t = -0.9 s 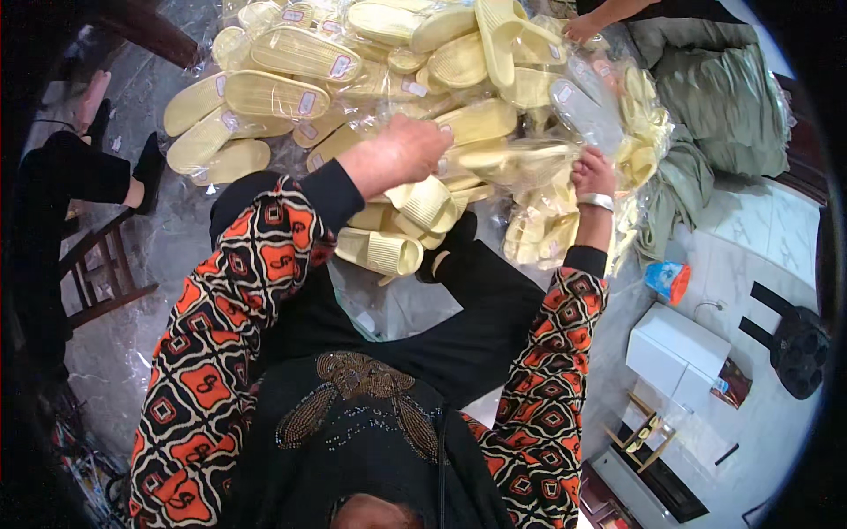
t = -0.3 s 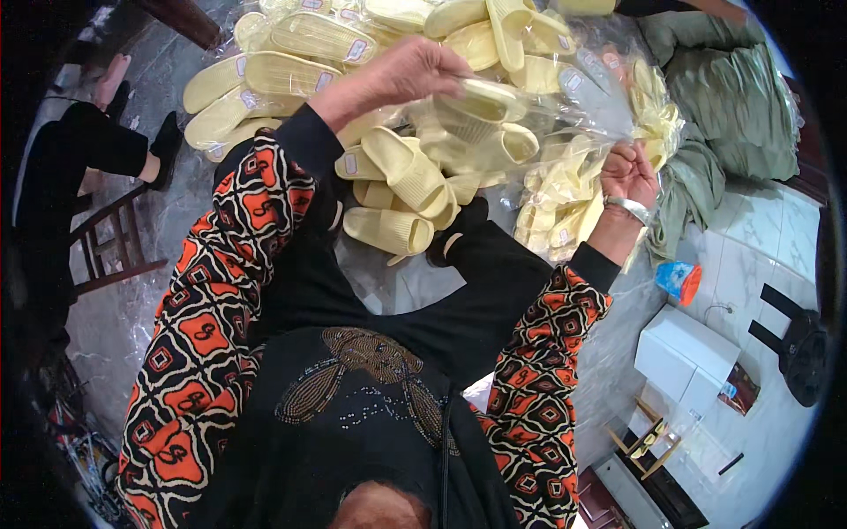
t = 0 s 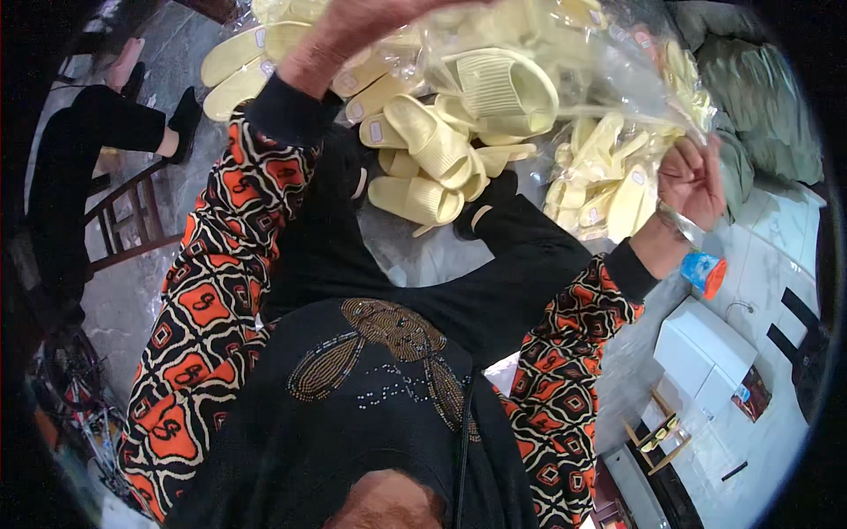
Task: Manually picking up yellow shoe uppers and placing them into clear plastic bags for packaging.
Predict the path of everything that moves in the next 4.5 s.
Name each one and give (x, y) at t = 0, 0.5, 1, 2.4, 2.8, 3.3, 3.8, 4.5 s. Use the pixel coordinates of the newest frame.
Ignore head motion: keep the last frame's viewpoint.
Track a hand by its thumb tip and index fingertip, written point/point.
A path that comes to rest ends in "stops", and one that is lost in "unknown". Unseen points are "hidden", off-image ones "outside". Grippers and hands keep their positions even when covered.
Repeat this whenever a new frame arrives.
clear plastic bag: (569, 79) (533, 78) (547, 108) (576, 84) (574, 110) (590, 43) (568, 52) (445, 12)
yellow slipper: (500, 90) (447, 87) stops
yellow slipper: (510, 122) (513, 95) (517, 98) (558, 32) (565, 114) (462, 189) stops
left hand: outside (399, 34)/(412, 16) (468, 151)/(471, 145) (467, 191)/(458, 188) (448, 64)/(451, 77) outside outside (470, 31)/(490, 42)
right hand: (718, 156)/(716, 141) (680, 134)/(680, 126) (619, 97)/(613, 96) (686, 77)/(686, 66) (724, 135)/(720, 116) (769, 173)/(769, 152) (744, 158)/(749, 138) (462, 64)/(452, 42)

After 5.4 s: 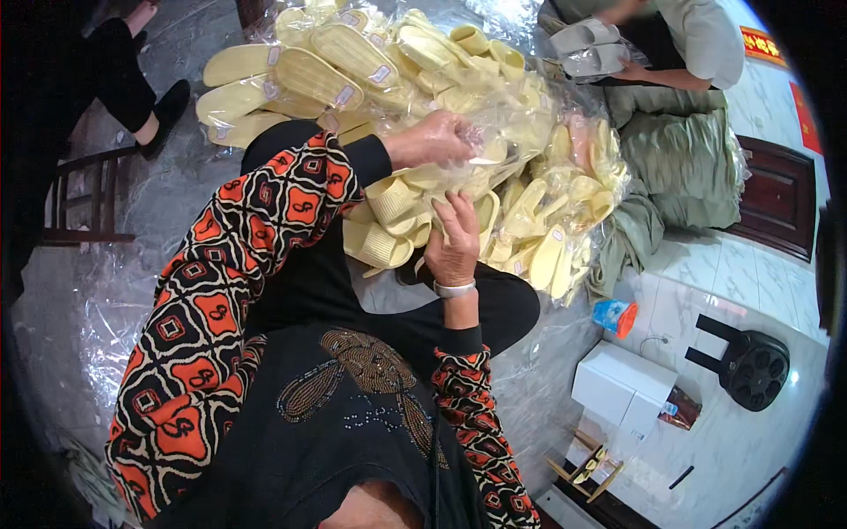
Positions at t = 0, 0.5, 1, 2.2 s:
clear plastic bag: (476, 159) (470, 193) (450, 229) (548, 168)
left hand: (480, 151)/(482, 144) (465, 194)/(491, 187) (444, 216)/(485, 210) (486, 91)/(507, 95)
right hand: (451, 222)/(450, 201) (563, 190)/(570, 178) (532, 211)/(548, 181) (592, 265)/(596, 255)

